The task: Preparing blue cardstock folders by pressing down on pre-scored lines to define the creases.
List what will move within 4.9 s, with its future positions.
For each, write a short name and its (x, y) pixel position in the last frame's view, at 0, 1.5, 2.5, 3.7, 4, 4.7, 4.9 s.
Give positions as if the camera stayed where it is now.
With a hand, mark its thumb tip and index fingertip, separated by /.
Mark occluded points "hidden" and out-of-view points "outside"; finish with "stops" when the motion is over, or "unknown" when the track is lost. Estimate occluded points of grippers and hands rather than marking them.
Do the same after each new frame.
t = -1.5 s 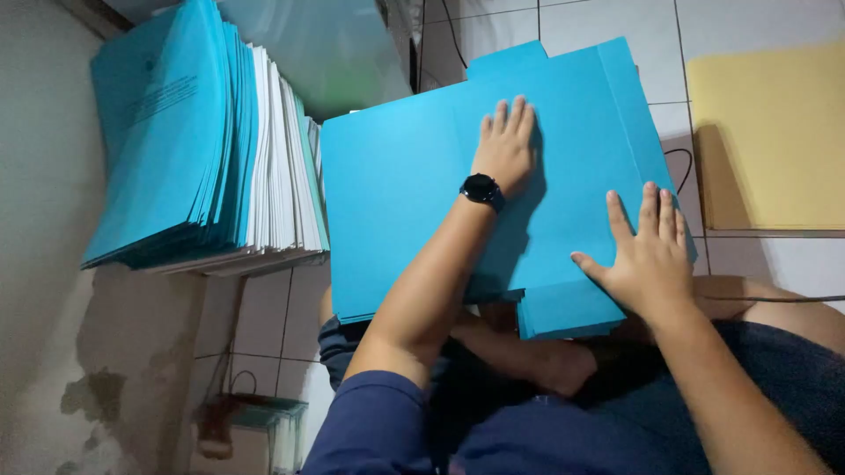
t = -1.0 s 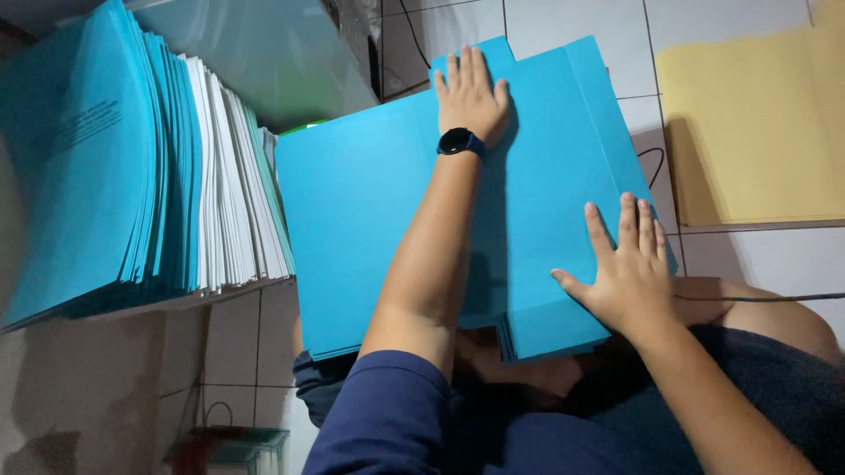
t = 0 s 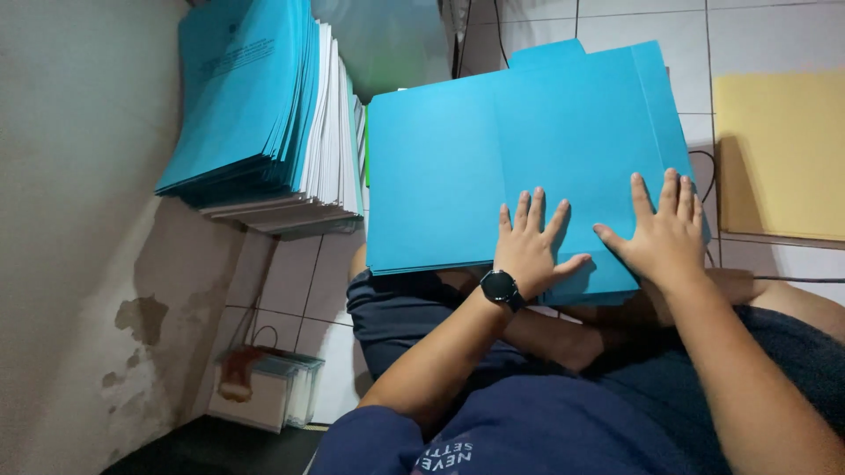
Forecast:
blue cardstock folder: (232, 82) (232, 82) (440, 114) (527, 159) (533, 154) stops
left hand: (588, 258)/(563, 200) (255, 169)/(218, 143) (447, 221)/(453, 220) (521, 185)/(521, 156) (525, 174)/(529, 145) (517, 171)/(510, 137) (516, 172)/(505, 136)
right hand: (598, 229)/(641, 174) (307, 209)/(257, 164) (491, 187)/(482, 195) (658, 210)/(671, 188) (663, 208)/(672, 189) (661, 208)/(674, 190) (653, 214)/(673, 189)

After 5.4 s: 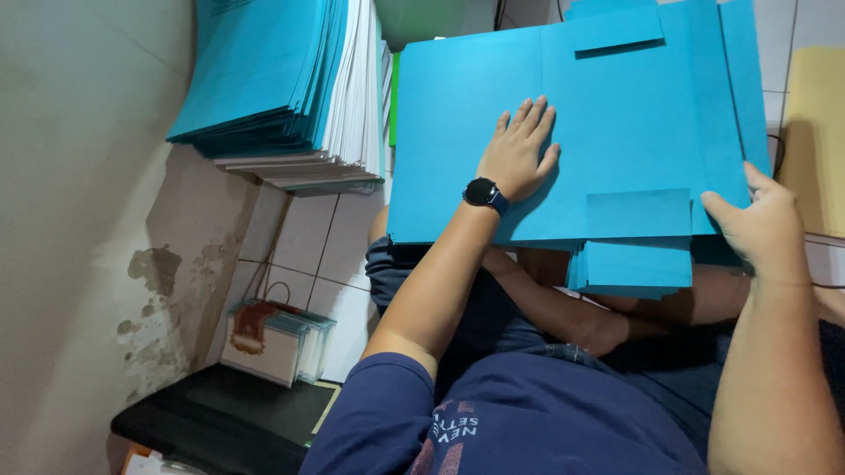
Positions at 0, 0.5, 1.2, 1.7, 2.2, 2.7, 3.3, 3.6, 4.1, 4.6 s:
blue cardstock folder: (561, 132) (576, 138) (573, 139) (570, 134) (572, 137) (575, 132) (571, 148) (566, 140) (564, 147) (560, 147)
left hand: (556, 145)/(548, 106) (557, 150)/(551, 109) (558, 154)/(556, 114) (562, 160)/(567, 122) (564, 157)/(558, 113) (567, 164)/(564, 115) (564, 65)/(546, 33) (599, 72)/(588, 51) (605, 56)/(595, 29) (587, 51)/(572, 31)
right hand: (712, 201)/(732, 166) (774, 202)/(768, 190) (769, 220)/(779, 178) (663, 163)/(677, 124) (688, 229)/(695, 155) (596, 221)/(610, 171) (643, 207)/(686, 158) (637, 203)/(681, 152) (625, 100)/(671, 60) (689, 91)/(725, 55)

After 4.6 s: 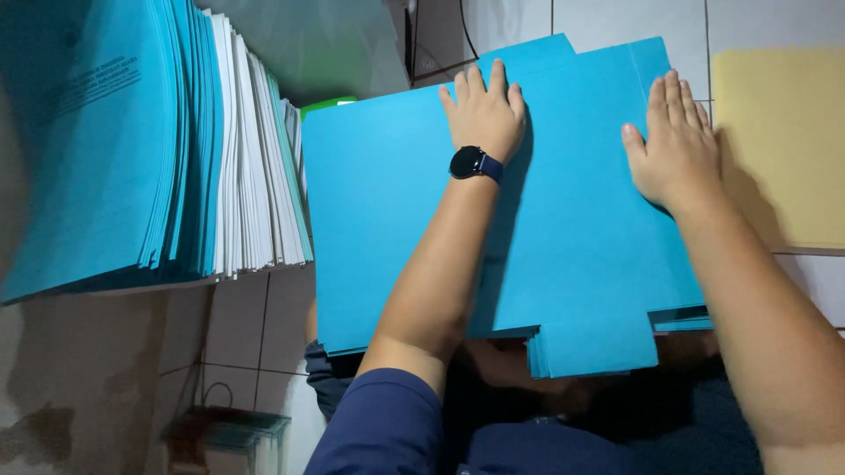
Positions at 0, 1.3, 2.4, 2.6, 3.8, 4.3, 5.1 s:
blue cardstock folder: (502, 201) (506, 208) (511, 215) (512, 216) (518, 197) (512, 204) (521, 198)
left hand: (514, 85)/(493, 62) (504, 101)/(474, 57) (489, 342)/(491, 281) (492, 345)/(491, 283) (532, 154)/(482, 115) (563, 109)/(546, 64) (478, 110)/(463, 76)
right hand: (631, 126)/(664, 80) (588, 142)/(615, 91) (662, 227)/(696, 183) (653, 249)/(682, 204) (624, 257)/(679, 207) (613, 263)/(666, 211) (600, 260)/(650, 208)

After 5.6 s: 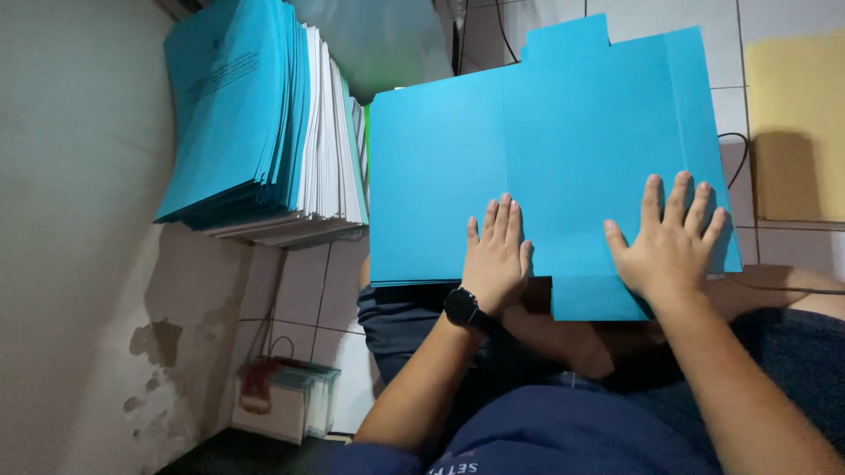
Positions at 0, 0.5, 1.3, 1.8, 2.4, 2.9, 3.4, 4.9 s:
blue cardstock folder: (544, 169) (541, 171) (538, 175) (511, 184) (498, 171) (508, 169) (510, 172) hidden
blue cardstock folder: (222, 100) (222, 100) (222, 100) (222, 100) (222, 100) (219, 140) (232, 137) (554, 126)
left hand: (527, 243)/(512, 204) (529, 90)/(496, 65) (527, 278)/(525, 240) (403, 261)/(400, 251) (246, 167)/(230, 163) (218, 177)/(211, 174) (233, 173)/(225, 161) (348, 227)/(284, 241)
right hand: (612, 224)/(660, 179) (605, 227)/(655, 179) (612, 223)/(661, 178) (464, 242)/(489, 240) (421, 226)/(446, 216) (420, 217)/(444, 203) (420, 220)/(447, 205) (706, 178)/(707, 154)

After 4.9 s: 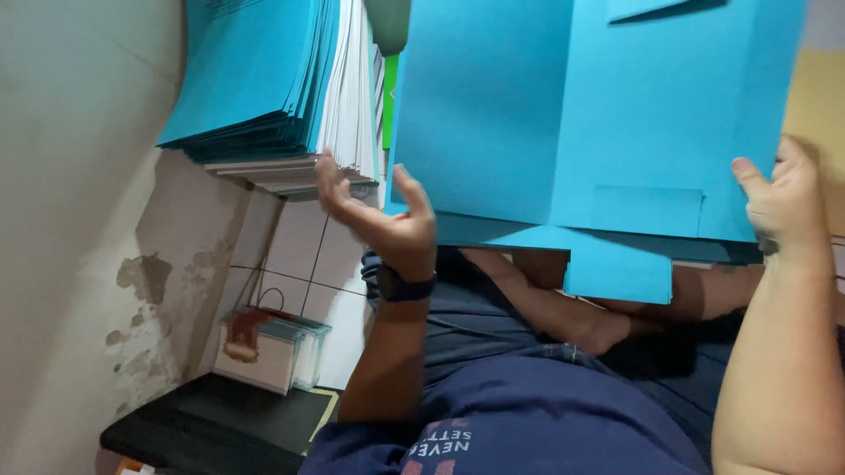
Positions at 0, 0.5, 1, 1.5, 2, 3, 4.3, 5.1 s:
blue cardstock folder: (588, 106) (565, 127) (567, 131) (566, 129) (557, 130) (556, 135) (568, 136) (559, 150)
left hand: (392, 167)/(335, 166) (552, 157)/(556, 129) (555, 152)/(559, 120) (550, 149)/(551, 114) (548, 149)/(542, 111) (543, 152)/(539, 115) (546, 152)/(540, 115) (580, 143)/(566, 96)
right hand: (742, 165)/(746, 141) (713, 169)/(720, 144) (712, 171)/(716, 142) (710, 170)/(714, 142) (708, 168)/(735, 135) (720, 178)/(730, 156) (691, 186)/(713, 141) (674, 66)/(691, 28)

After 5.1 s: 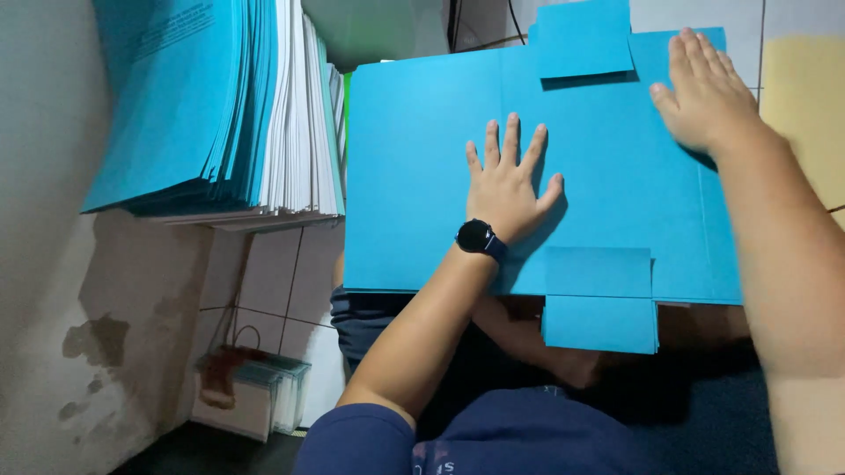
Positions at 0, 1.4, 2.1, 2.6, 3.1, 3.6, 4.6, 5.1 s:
left hand: (559, 177)/(540, 124) (561, 185)/(541, 132) (563, 182)/(541, 132) (561, 177)/(541, 127) (555, 175)/(541, 129) (561, 179)/(541, 131) (571, 192)/(549, 138) (569, 200)/(550, 145)
right hand: (660, 84)/(679, 37) (637, 79)/(665, 31) (643, 284)/(649, 191) (571, 317)/(575, 227) (536, 280)/(574, 221) (595, 264)/(650, 207) (655, 121)/(685, 73) (672, 199)/(713, 153)

